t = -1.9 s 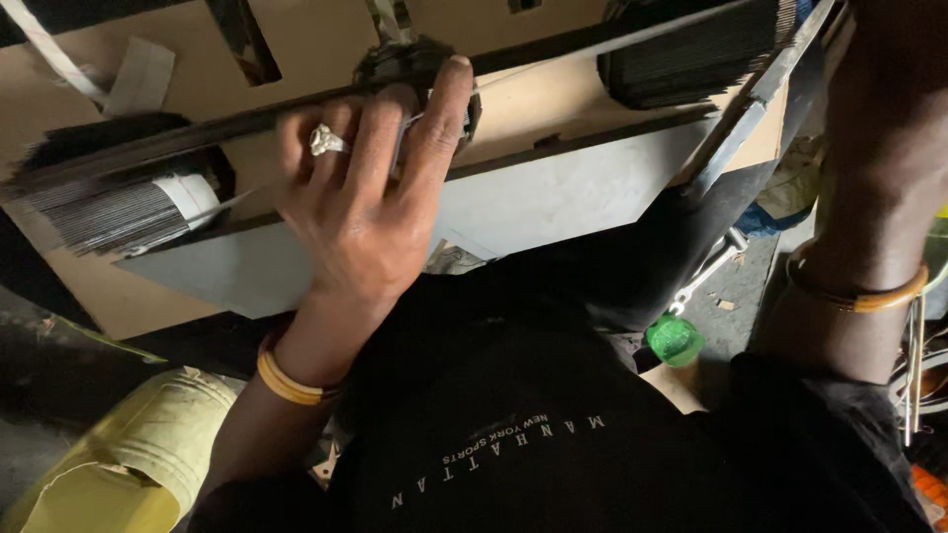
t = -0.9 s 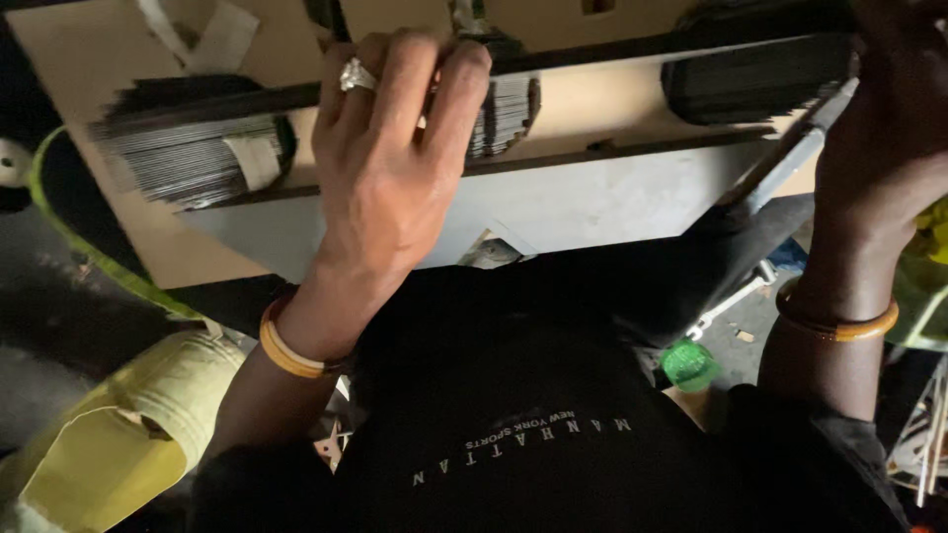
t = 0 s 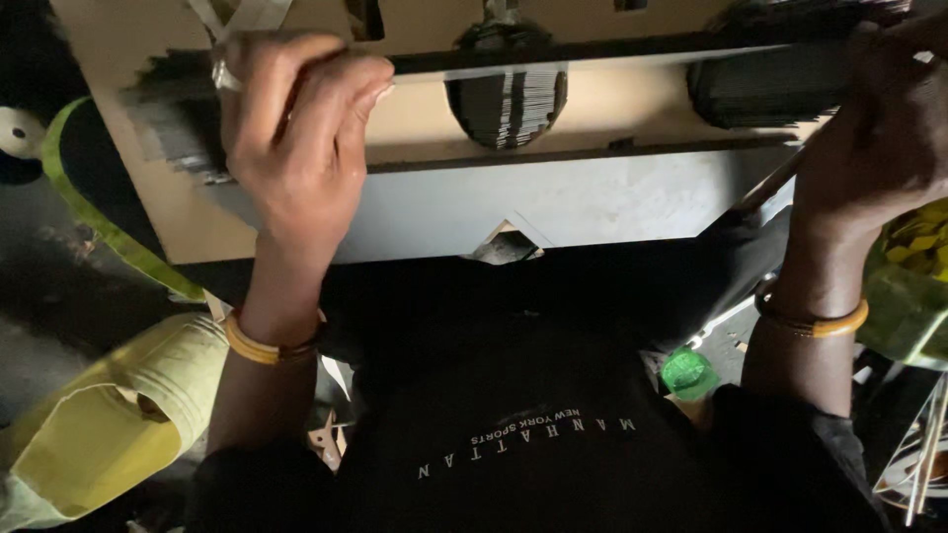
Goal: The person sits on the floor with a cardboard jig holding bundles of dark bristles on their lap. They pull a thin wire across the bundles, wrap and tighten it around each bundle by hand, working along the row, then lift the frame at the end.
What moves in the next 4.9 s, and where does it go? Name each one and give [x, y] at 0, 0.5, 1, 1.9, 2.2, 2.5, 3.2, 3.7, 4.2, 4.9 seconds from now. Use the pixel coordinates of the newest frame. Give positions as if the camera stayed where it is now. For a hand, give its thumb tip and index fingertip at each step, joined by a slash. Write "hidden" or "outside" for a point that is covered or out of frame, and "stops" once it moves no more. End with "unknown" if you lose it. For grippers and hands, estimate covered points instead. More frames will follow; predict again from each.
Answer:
notched grey metal sheet: [511, 68] [504, 66] [500, 62] [491, 64] [491, 64] hidden hidden hidden hidden hidden
notched grey metal sheet: [507, 192] [507, 192] [507, 192] [499, 192] [501, 192] [527, 188] [370, 73] [338, 70] [345, 70] [400, 74]
left hand: [399, 74]/[382, 63] [356, 80]/[351, 89] [331, 75]/[328, 104] [489, 243]/[459, 152] [495, 237]/[456, 152] [474, 215]/[485, 192] [117, 81]/[49, 82] [87, 82]/[68, 88] [117, 114]/[102, 106] [199, 112]/[191, 101]
right hand: [870, 68]/[850, 47] [823, 44]/[805, 51] [819, 34]/[804, 43] [531, 230]/[554, 159] [533, 223]/[564, 156] [564, 223]/[601, 185] [572, 106]/[567, 90] [574, 77]/[576, 53] [556, 79]/[574, 55] [589, 69]/[594, 62]

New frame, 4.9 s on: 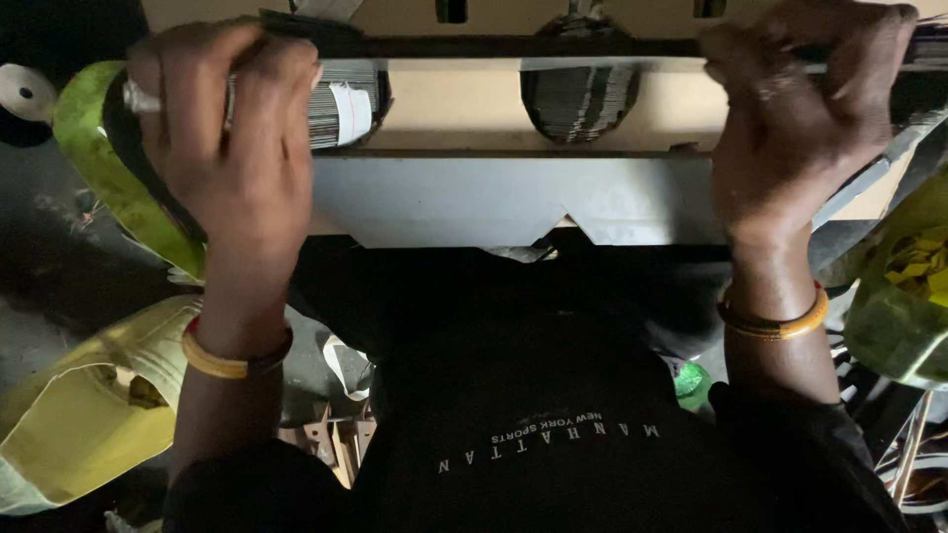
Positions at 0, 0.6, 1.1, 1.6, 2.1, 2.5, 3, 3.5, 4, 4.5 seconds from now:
notched grey metal sheet: [511, 62] [554, 58] [569, 57] [588, 62] [588, 62] [588, 62] [588, 62] hidden hidden hidden
notched grey metal sheet: [566, 190] [566, 190] [566, 190] [566, 190] [574, 191] [576, 189] [574, 187] [534, 173] [629, 83] [634, 89]
left hand: [301, 83]/[298, 70] [355, 63]/[345, 59] [340, 56]/[353, 61] [441, 117]/[426, 76] [557, 238]/[540, 152] [561, 232]/[537, 147] [559, 240]/[552, 142] [487, 210]/[502, 195] [651, 65]/[686, 41] [672, 77]/[723, 47]
right hand: [717, 73]/[732, 66] [752, 78]/[755, 69] [736, 75]/[752, 75] [691, 125]/[725, 83] [594, 239]/[629, 157] [594, 233]/[632, 153] [597, 233]/[633, 151] [735, 197]/[720, 190] outside outside

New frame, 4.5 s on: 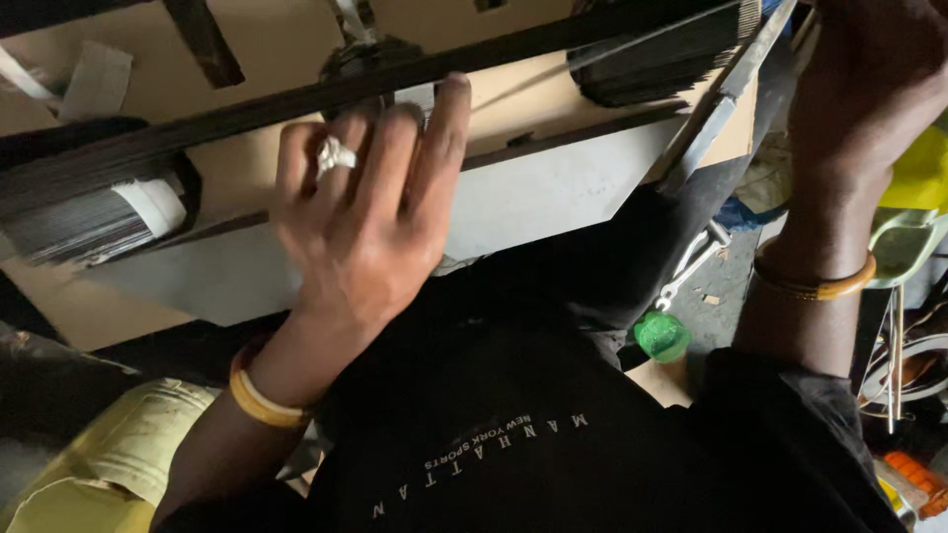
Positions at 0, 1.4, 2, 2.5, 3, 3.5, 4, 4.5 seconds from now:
notched grey metal sheet: [430, 110] [408, 59] [400, 74] [396, 76] [395, 77] [394, 71] [395, 65] [389, 72]
notched grey metal sheet: [456, 216] [456, 216] [456, 216] [456, 216] [456, 216] [456, 216] [456, 216] [434, 199]
left hand: [425, 106]/[449, 70] [358, 73]/[364, 79] [282, 88]/[264, 96] [247, 107]/[239, 121] [243, 124]/[231, 133] [220, 122]/[214, 136] [194, 125]/[211, 160] [436, 267]/[374, 169]
right hand: [844, 23]/outside outside [741, 26]/[723, 0] outside/[695, 2] [691, 7]/[678, 28] [679, 12]/[680, 31] [680, 3]/[668, 14] [489, 241]/[480, 154]

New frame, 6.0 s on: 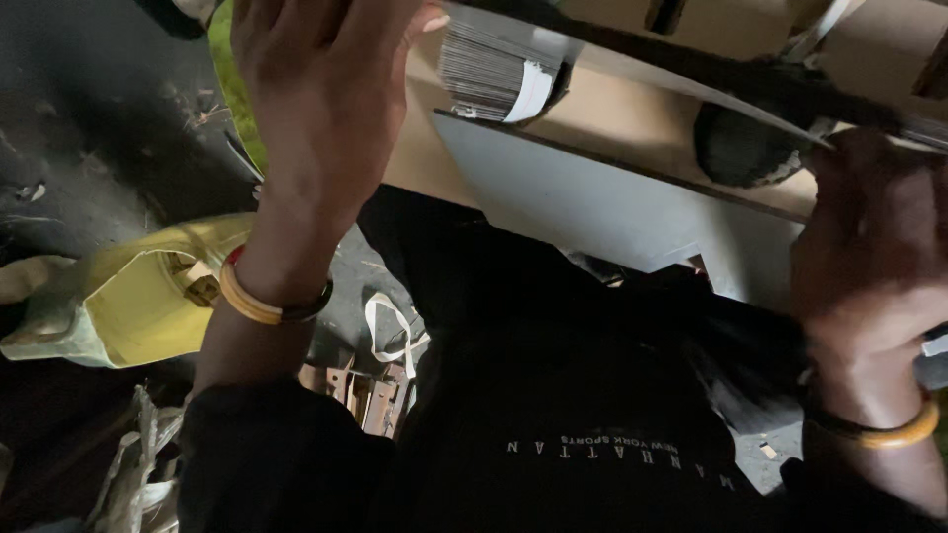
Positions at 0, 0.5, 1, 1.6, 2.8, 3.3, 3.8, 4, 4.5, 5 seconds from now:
notched grey metal sheet: [644, 71] [636, 84] [659, 92] [718, 109] [761, 129] hidden hidden hidden hidden hidden
notched grey metal sheet: [696, 227] [696, 227] [696, 227] [696, 227] [705, 242] [674, 239] [768, 144] [778, 149] [812, 125] [814, 123]
left hand: [429, 9]/outside [413, 55]/[400, 31] [457, 65]/[456, 48] [501, 50]/[497, 57] [646, 291]/[670, 198] [643, 219]/[661, 226] [833, 134]/[871, 135] [817, 153]/[868, 144] [791, 115]/[862, 105] [810, 99]/[838, 97]
right hand: [830, 180]/[842, 162] [876, 177]/[925, 159] [868, 177]/[900, 171] [902, 184]/[923, 167] [709, 289]/[790, 231] outside outside outside outside outside

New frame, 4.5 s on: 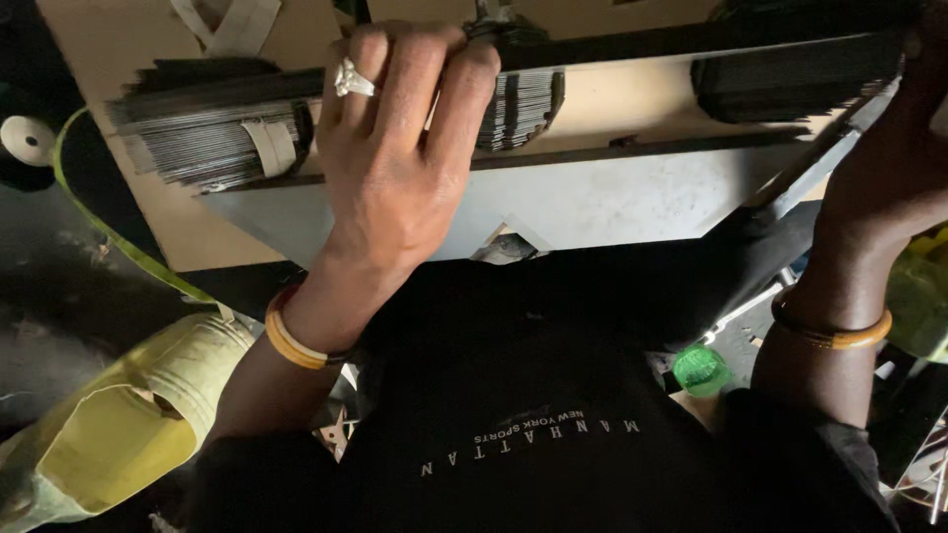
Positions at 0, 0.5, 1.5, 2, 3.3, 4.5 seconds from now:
notched grey metal sheet: [504, 67] [504, 64] [488, 74] [494, 65] [478, 63] hidden
notched grey metal sheet: [504, 197] [504, 197] [504, 197] [504, 197] [508, 203] [313, 88]
left hand: [453, 73]/[480, 46] [470, 50]/[469, 44] [310, 92]/[302, 119] [308, 100]/[309, 102] [490, 241]/[468, 187] [91, 117]/[33, 88]
right hand: [931, 53]/[936, 6] [902, 78]/[901, 39] [807, 30]/[798, 56] [811, 64]/[790, 47] [544, 236]/[587, 195] [535, 99]/[527, 67]

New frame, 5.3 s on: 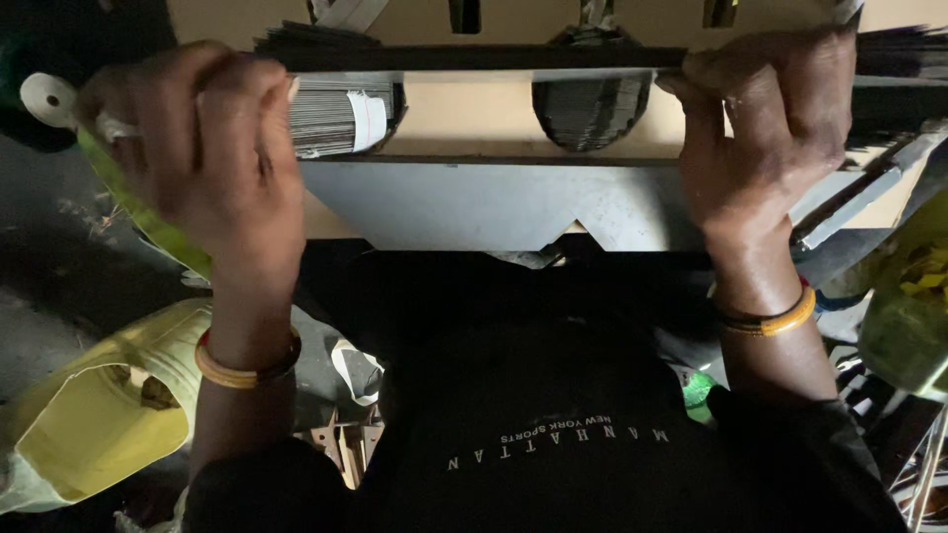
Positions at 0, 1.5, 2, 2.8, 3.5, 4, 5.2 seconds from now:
notched grey metal sheet: [481, 74] [594, 81] [601, 84] hidden hidden hidden hidden
notched grey metal sheet: [576, 195] [576, 195] [577, 199] [626, 164] [624, 95] [615, 71] [612, 74]
left hand: [295, 73]/[274, 82] [408, 101]/[390, 100] [549, 248]/[534, 165] [582, 172]/[608, 158] [633, 92]/[672, 70] [592, 60]/[602, 67] [453, 76]/[459, 89]
right hand: [679, 92]/[702, 80] [696, 129]/[701, 108] [609, 251]/[634, 170] outside outside outside [916, 66]/[900, 97]

